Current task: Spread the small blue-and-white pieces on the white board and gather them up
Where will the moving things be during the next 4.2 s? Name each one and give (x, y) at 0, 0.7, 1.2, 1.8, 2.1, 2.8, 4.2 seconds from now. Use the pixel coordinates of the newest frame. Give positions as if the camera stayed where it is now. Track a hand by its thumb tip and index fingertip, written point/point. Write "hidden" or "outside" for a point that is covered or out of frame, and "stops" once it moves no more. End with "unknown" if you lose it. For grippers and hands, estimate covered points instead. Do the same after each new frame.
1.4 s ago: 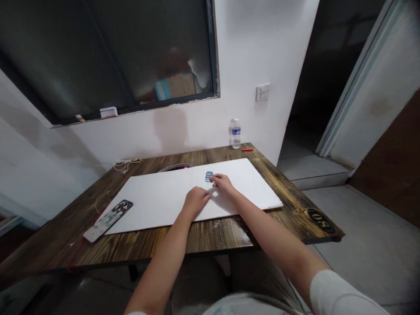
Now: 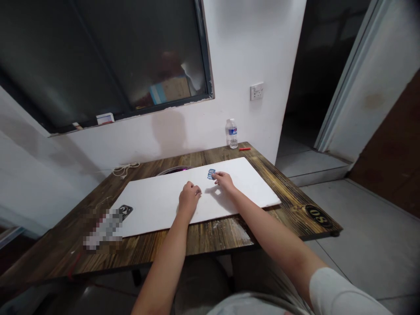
bunch of small blue-and-white pieces: (211, 174) (201, 182) (201, 187) (202, 193) (202, 186) (202, 185) (199, 183)
left hand: (199, 193)/(200, 193) (198, 183)/(196, 181) (200, 187)/(200, 188) (202, 194)/(202, 195) (202, 189)/(202, 190) (205, 187)/(204, 183) (202, 184)/(201, 185)
right hand: (212, 175)/(213, 176) (202, 183)/(204, 184) (202, 191)/(204, 189) (206, 195)/(206, 194) (204, 189)/(205, 191) (203, 186)/(203, 186) (201, 181)/(204, 183)

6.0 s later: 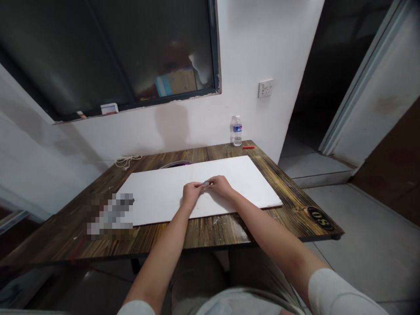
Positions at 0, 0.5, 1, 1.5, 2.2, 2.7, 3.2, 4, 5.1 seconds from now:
left hand: (206, 185)/(204, 184) (203, 187)/(205, 189) (203, 186)/(204, 189) (205, 181)/(204, 185) (194, 186)/(199, 183) (201, 189)/(204, 188) (206, 185)/(205, 179) (195, 192)/(198, 188) (206, 193)/(202, 185)
right hand: (206, 187)/(204, 184) (207, 190)/(206, 190) (208, 186)/(206, 186) (204, 181)/(205, 180) (207, 190)/(203, 190) (213, 187)/(211, 189) (210, 192)/(205, 193) (217, 194)/(211, 195) (222, 193)/(216, 193)

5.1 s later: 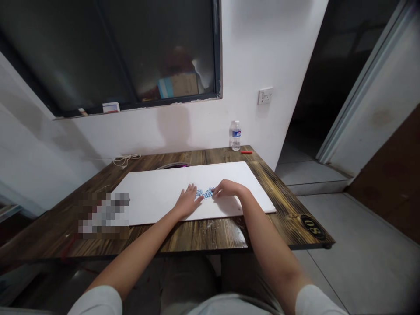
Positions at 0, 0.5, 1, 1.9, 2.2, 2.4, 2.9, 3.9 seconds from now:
bunch of small blue-and-white pieces: (205, 192) (210, 195) (192, 187) (189, 192) (197, 190) (203, 189) (195, 193) (214, 192)
left hand: (202, 196)/(199, 187) (209, 202)/(214, 203) (203, 191)/(194, 181) (187, 185)/(185, 181) unknown
right hand: (218, 197)/(212, 197) (215, 182)/(219, 189) (214, 182)/(218, 189) (214, 180)/(217, 187) (214, 180)/(217, 187) (214, 179)/(216, 187) (221, 192)/(221, 188) (219, 178)/(222, 183)

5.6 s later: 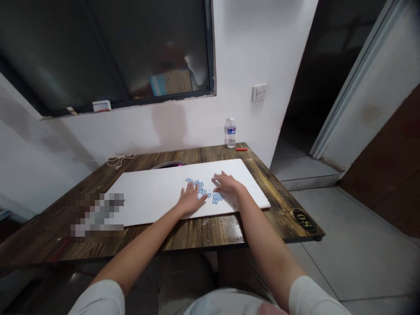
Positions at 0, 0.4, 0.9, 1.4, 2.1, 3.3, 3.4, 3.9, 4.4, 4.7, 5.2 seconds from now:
left hand: (207, 195)/(199, 184) (214, 203)/(216, 194) (195, 208)/(191, 197) (210, 184)/(207, 177) (201, 196)/(200, 191) (210, 194)/(208, 187) (211, 195)/(210, 186) (206, 189)/(205, 182) (210, 198)/(212, 198) (202, 186)/(197, 195) (205, 197)/(208, 189)
right hand: (214, 191)/(211, 180) (218, 195)/(211, 183) (209, 188)/(207, 180) (211, 192)/(209, 173) (219, 173)/(217, 171) (216, 174)/(217, 175) (214, 177)/(214, 177) (210, 182)/(211, 183) (220, 171)/(216, 174) (220, 171)/(217, 174) (211, 181)/(208, 180)

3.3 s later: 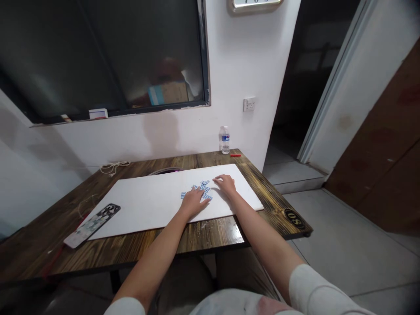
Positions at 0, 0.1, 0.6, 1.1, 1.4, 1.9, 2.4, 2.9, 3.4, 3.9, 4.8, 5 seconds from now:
left hand: (208, 199)/(205, 192) (209, 200)/(208, 191) (204, 193)/(203, 187) (208, 202)/(210, 202) (200, 191)/(196, 200) (203, 201)/(205, 194) (197, 191)/(192, 199) (203, 202)/(203, 191) (197, 191)/(191, 201) (203, 198)/(204, 190) (205, 200)/(209, 197) (202, 196)/(202, 199)
right hand: (213, 179)/(213, 180) (211, 182)/(211, 182) (208, 187)/(208, 188) (217, 176)/(213, 180) (217, 176)/(214, 179) (209, 186)/(205, 185) (208, 187)/(205, 183) (209, 183)/(209, 189) (214, 184)/(214, 189) (212, 193)/(211, 193) (208, 194)/(203, 189) (208, 194)/(204, 193)

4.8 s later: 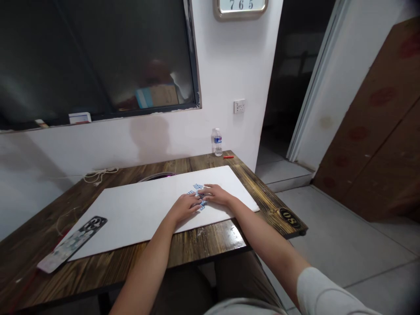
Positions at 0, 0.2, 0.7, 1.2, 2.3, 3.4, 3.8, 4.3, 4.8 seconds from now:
left hand: (200, 206)/(204, 202) (197, 202)/(198, 205) (198, 205)/(200, 195) (192, 197)/(190, 204) (193, 199)/(190, 207) (198, 207)/(200, 197) (190, 200)/(189, 203) (195, 204)/(195, 197) (197, 205)/(199, 205)

